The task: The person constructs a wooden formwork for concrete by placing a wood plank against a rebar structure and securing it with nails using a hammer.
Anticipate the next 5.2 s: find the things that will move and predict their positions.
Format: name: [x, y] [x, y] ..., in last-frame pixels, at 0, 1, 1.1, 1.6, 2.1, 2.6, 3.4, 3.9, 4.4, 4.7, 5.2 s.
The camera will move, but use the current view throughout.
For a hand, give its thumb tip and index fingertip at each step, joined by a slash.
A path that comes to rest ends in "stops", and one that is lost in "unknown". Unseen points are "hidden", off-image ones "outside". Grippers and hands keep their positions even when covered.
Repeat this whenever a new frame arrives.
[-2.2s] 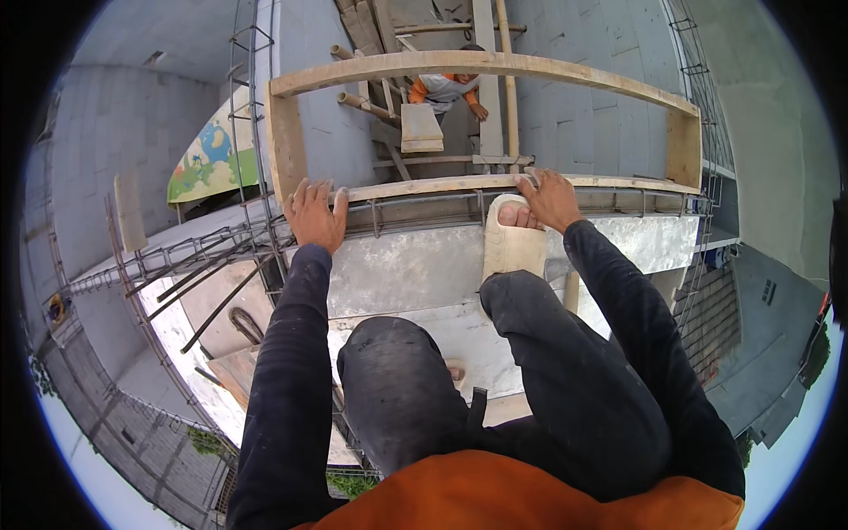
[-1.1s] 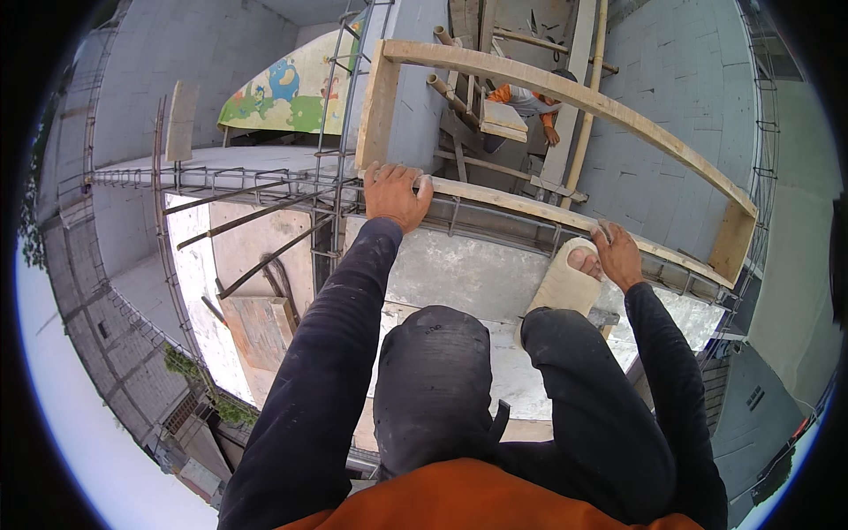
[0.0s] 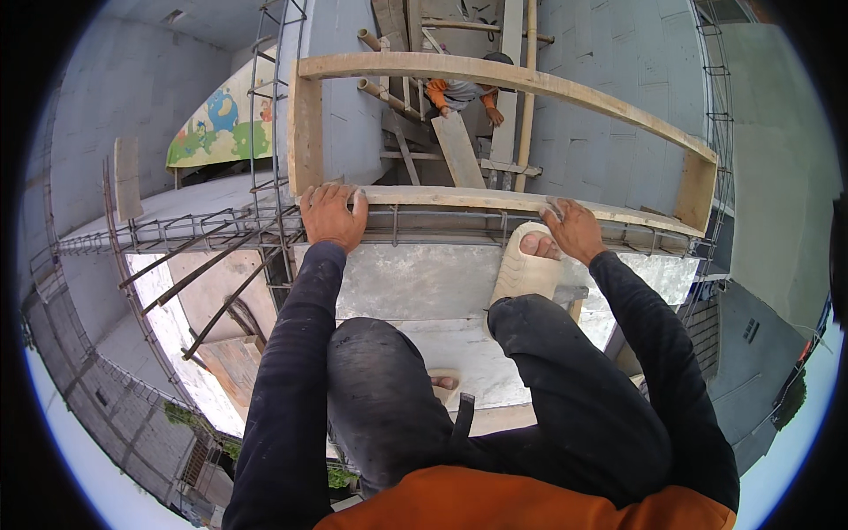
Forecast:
weathered wood plank: hidden hidden hidden hidden hidden hidden [453, 151] [453, 151] [431, 124] [414, 119] [365, 190]
right hand: [545, 212]/[554, 201] [541, 216]/[551, 206] [540, 216]/[550, 206] [540, 216]/[550, 206] [540, 215]/[550, 206] [541, 216]/[551, 206] [540, 164]/[555, 151] [521, 178]/[533, 155] [454, 181]/[462, 139] [472, 156]/[455, 132] [545, 162]/[498, 140]

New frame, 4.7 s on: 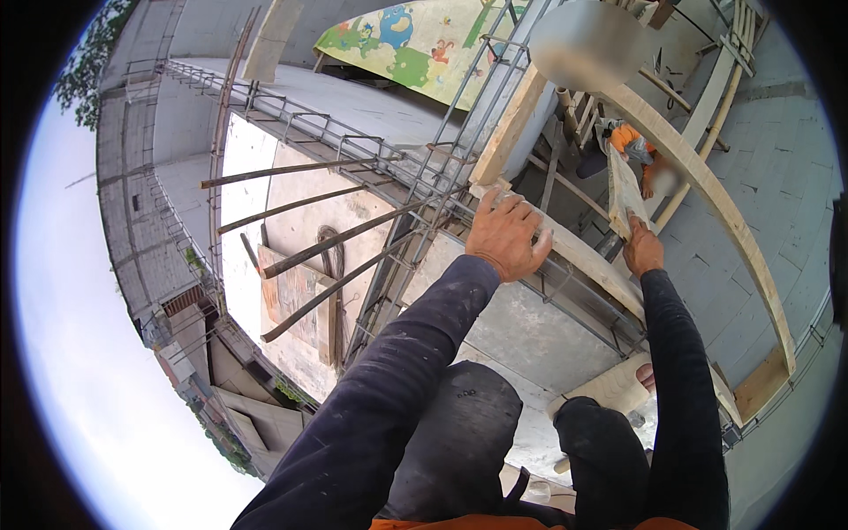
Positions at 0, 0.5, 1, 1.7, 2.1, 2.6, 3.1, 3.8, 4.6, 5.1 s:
weathered wood plank: [625, 192] [623, 319] hidden hidden [374, 453] [333, 388] [332, 403] [294, 466] [300, 455] [269, 512]
white nail bucket with green handle: hidden hidden outside outside outside [552, 516] [559, 520] [479, 416] [468, 422] [468, 422]
wooden-handled hatchet hammer: [619, 433] [619, 433] [619, 433] [619, 433] [619, 433] [619, 433] [619, 433] [619, 433] [617, 428] [603, 529]
left hand: [544, 233]/[535, 218] [547, 250]/[530, 206] [423, 477]/[422, 446] outside [299, 494]/[289, 470] [288, 483]/[267, 451] [279, 482]/[270, 464] [290, 514]/[286, 506] [292, 501]/[289, 494] [295, 525]/[295, 519]
right hand: [632, 242]/[630, 208] [712, 332]/[697, 288] unknown

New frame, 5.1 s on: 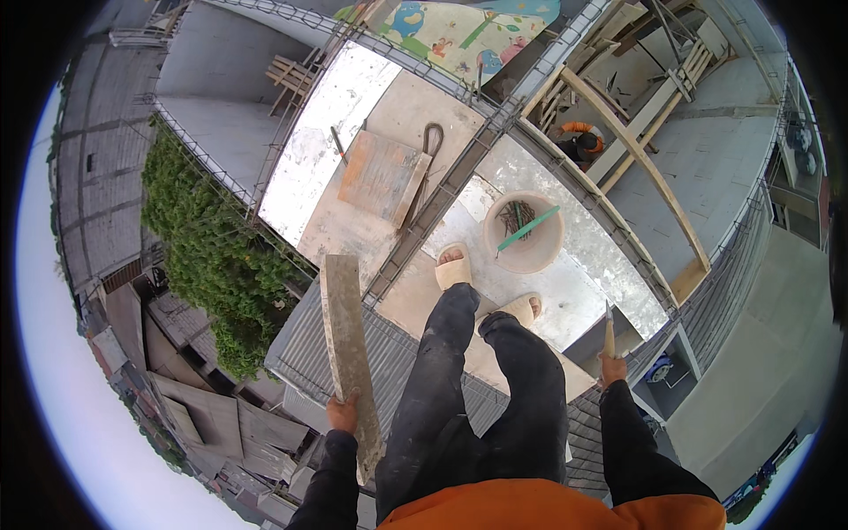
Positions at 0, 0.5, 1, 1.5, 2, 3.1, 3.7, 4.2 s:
weathered wood plank: [348, 358] [313, 337] [237, 215] [209, 113] [222, 109] outside outside outside
wooden-handled hatchet hammer: [610, 338] [587, 369] [559, 364] [539, 302] [499, 267] [398, 193] [364, 165] [431, 173]
left hand: [356, 392]/[349, 391] [311, 385]/[303, 380] [214, 254]/[207, 247] [182, 162]/[177, 163] [196, 139]/[189, 144] outside outside outside
right hand: [601, 352]/[607, 356] [577, 377]/[582, 381] [553, 354]/[552, 365] [533, 290]/[533, 302] [493, 245]/[494, 264] [384, 175]/[399, 207] [363, 152]/[354, 173] [415, 170]/[427, 188]

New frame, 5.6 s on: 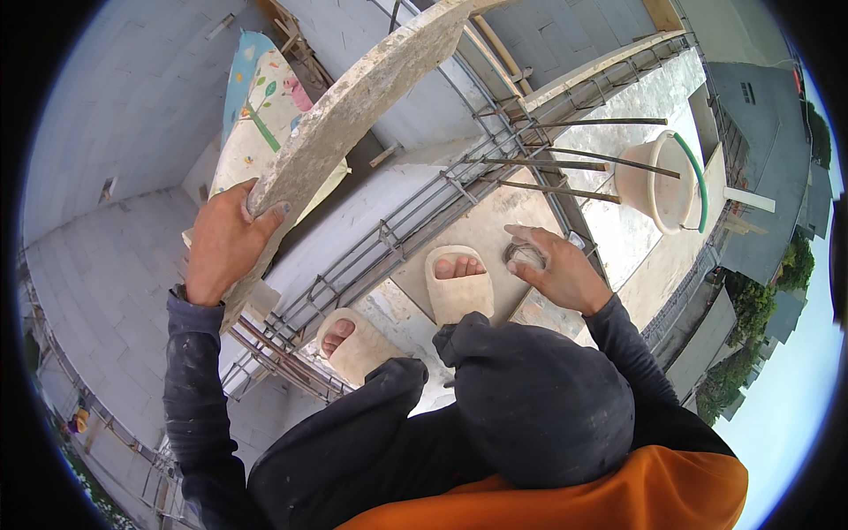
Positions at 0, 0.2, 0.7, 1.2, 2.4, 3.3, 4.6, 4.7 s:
weathered wood plank: [325, 139] [359, 165] [332, 242] [335, 255] [365, 243] [356, 243] [380, 225] [379, 224]
left hand: [280, 211]/[264, 187] [316, 227]/[302, 202] [338, 255]/[327, 243] [337, 267]/[332, 256] [322, 301]/[311, 282] [336, 279]/[325, 276] [335, 290]/[315, 275] [333, 290]/[314, 275]
right hand: [521, 267]/[522, 226] [399, 187]/[371, 124] [415, 195]/[400, 173] [416, 200]/[403, 179] [444, 201]/[421, 188] [434, 194]/[411, 177] [385, 226]/[417, 198] [385, 232]/[413, 198]

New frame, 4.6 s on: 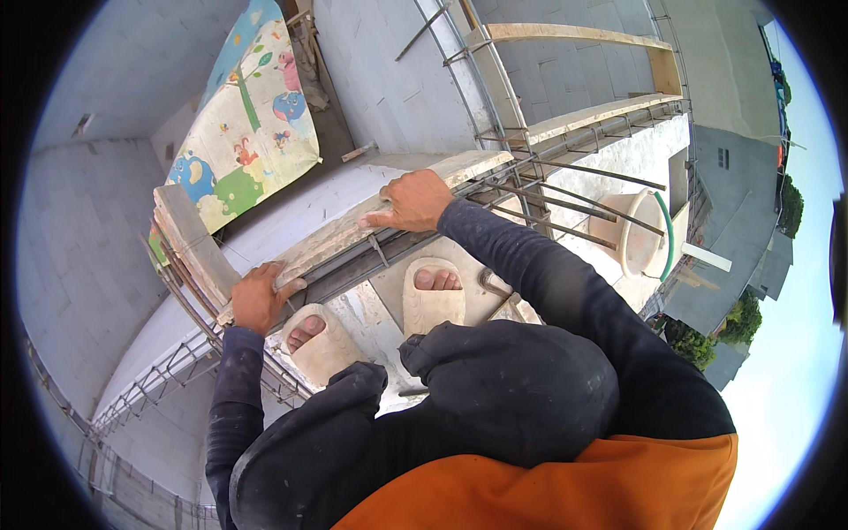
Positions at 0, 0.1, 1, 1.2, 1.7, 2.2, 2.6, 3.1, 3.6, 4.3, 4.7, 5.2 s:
weathered wood plank: [360, 223] [359, 221] [343, 226] [333, 232] [337, 230] [346, 222] [363, 216] [356, 219] [358, 224] [352, 227] stops
left hand: [301, 282]/[281, 263] [299, 281]/[280, 262] [305, 267]/[289, 257] [302, 264]/[291, 259] [303, 258]/[291, 255] [304, 270]/[287, 253] [302, 274]/[291, 246] [300, 275]/[290, 249] [302, 276]/[291, 249] [352, 243]/[326, 239] [362, 238]/[338, 230] [345, 237]/[326, 229]
right hand: [368, 225]/[400, 202] [367, 231]/[396, 202] [383, 223]/[392, 189] [386, 221]/[393, 191] [385, 214]/[392, 188] [373, 225]/[387, 192] [354, 213]/[379, 190] [350, 218]/[373, 187] [354, 212]/[380, 185] [368, 201]/[392, 178] stops

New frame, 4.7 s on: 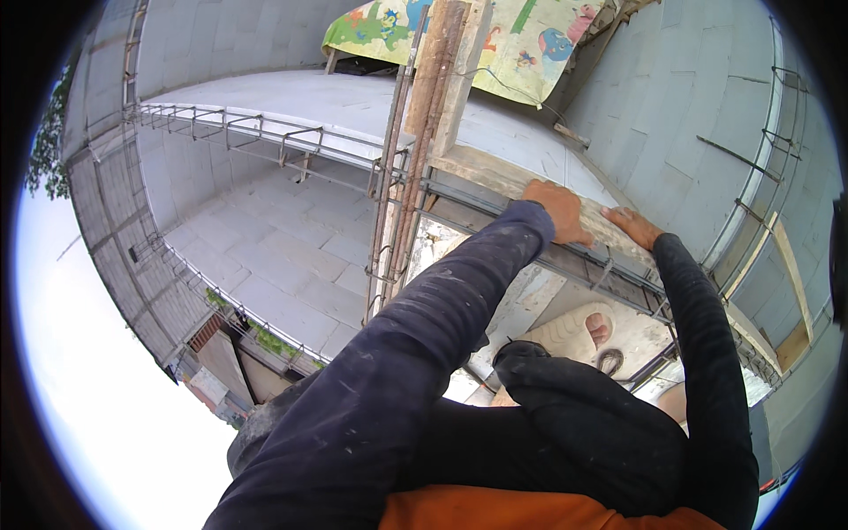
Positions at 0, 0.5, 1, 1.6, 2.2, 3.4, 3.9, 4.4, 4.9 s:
weathered wood plank: [576, 216] [578, 214] [559, 206] [542, 200] [536, 199] [537, 200] [550, 206] [562, 213] [583, 221]
left hand: [587, 245]/[566, 209] [587, 235]/[569, 203] [569, 125]/[565, 110] [459, 128]/[452, 111] [419, 144]/[449, 118] [409, 140]/[438, 121] [414, 143]/[440, 126] [411, 150]/[443, 125] [561, 180]/[550, 164]

